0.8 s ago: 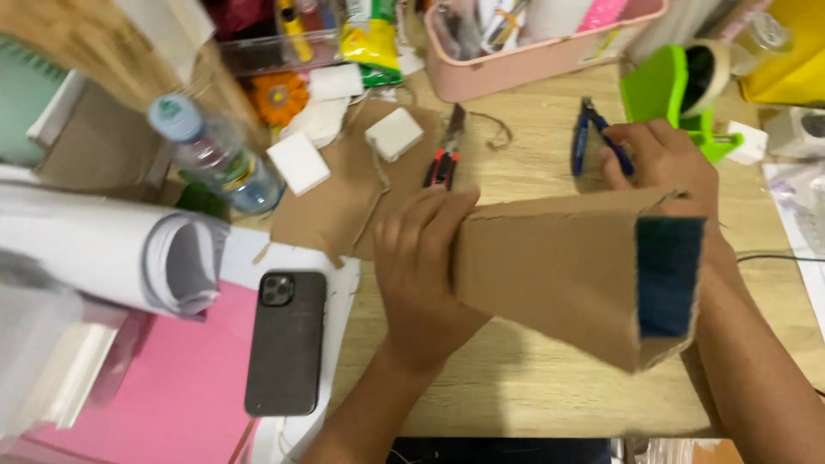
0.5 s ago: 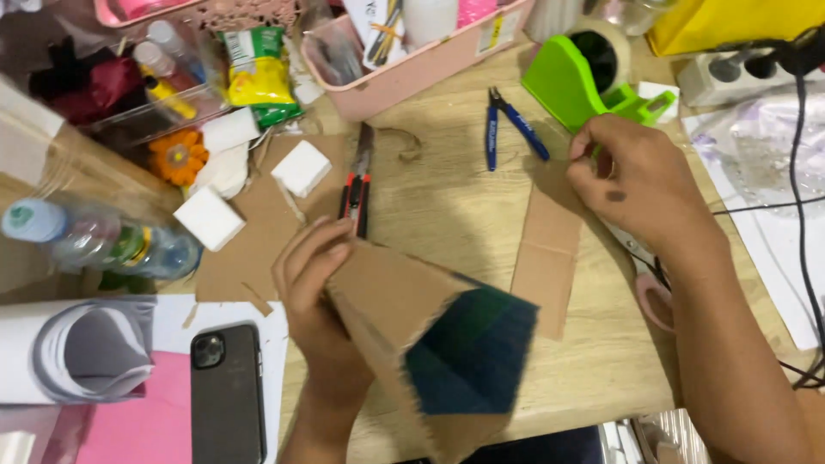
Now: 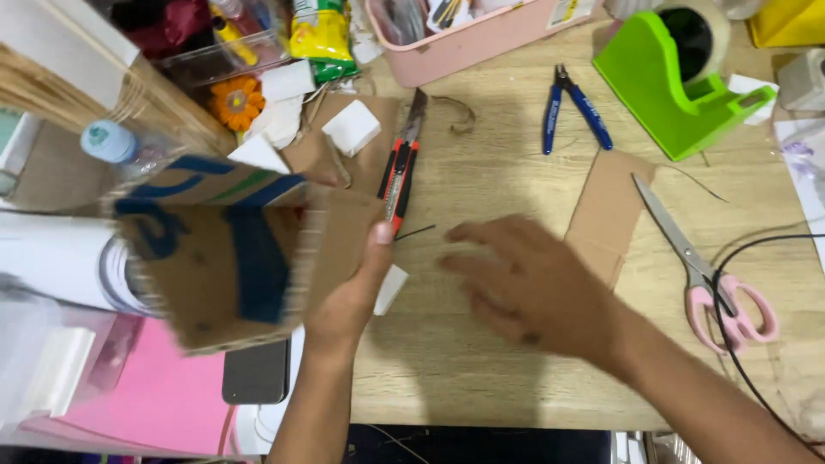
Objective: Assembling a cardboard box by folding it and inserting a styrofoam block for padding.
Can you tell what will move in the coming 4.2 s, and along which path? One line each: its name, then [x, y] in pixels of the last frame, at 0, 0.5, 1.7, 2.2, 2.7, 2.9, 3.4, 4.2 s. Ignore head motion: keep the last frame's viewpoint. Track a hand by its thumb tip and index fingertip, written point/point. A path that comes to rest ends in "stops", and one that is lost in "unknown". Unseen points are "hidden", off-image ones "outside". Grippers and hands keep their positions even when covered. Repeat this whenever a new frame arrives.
folded brown cardboard box with blue print inside: [245, 251] [337, 283] [468, 306] [490, 282] [497, 279] [500, 280] [498, 283] [493, 238]
large white styrofoam block: [388, 289] hidden [576, 209] [525, 304] [511, 340] [512, 342] [499, 349] [491, 308]
left hand: [371, 244]/[353, 223] [310, 192]/[299, 169] [453, 256]/[441, 203] [488, 260]/[454, 196] [495, 260]/[462, 203] [491, 259]/[466, 203] [498, 266]/[468, 205] [503, 302]/[480, 248]
right hand: [475, 284]/[451, 260] [424, 327]/[421, 294] [554, 251]/[630, 186] [603, 388]/[569, 274] [537, 372]/[539, 291] [537, 364]/[556, 286] [512, 429]/[535, 298] [506, 329]/[520, 264]

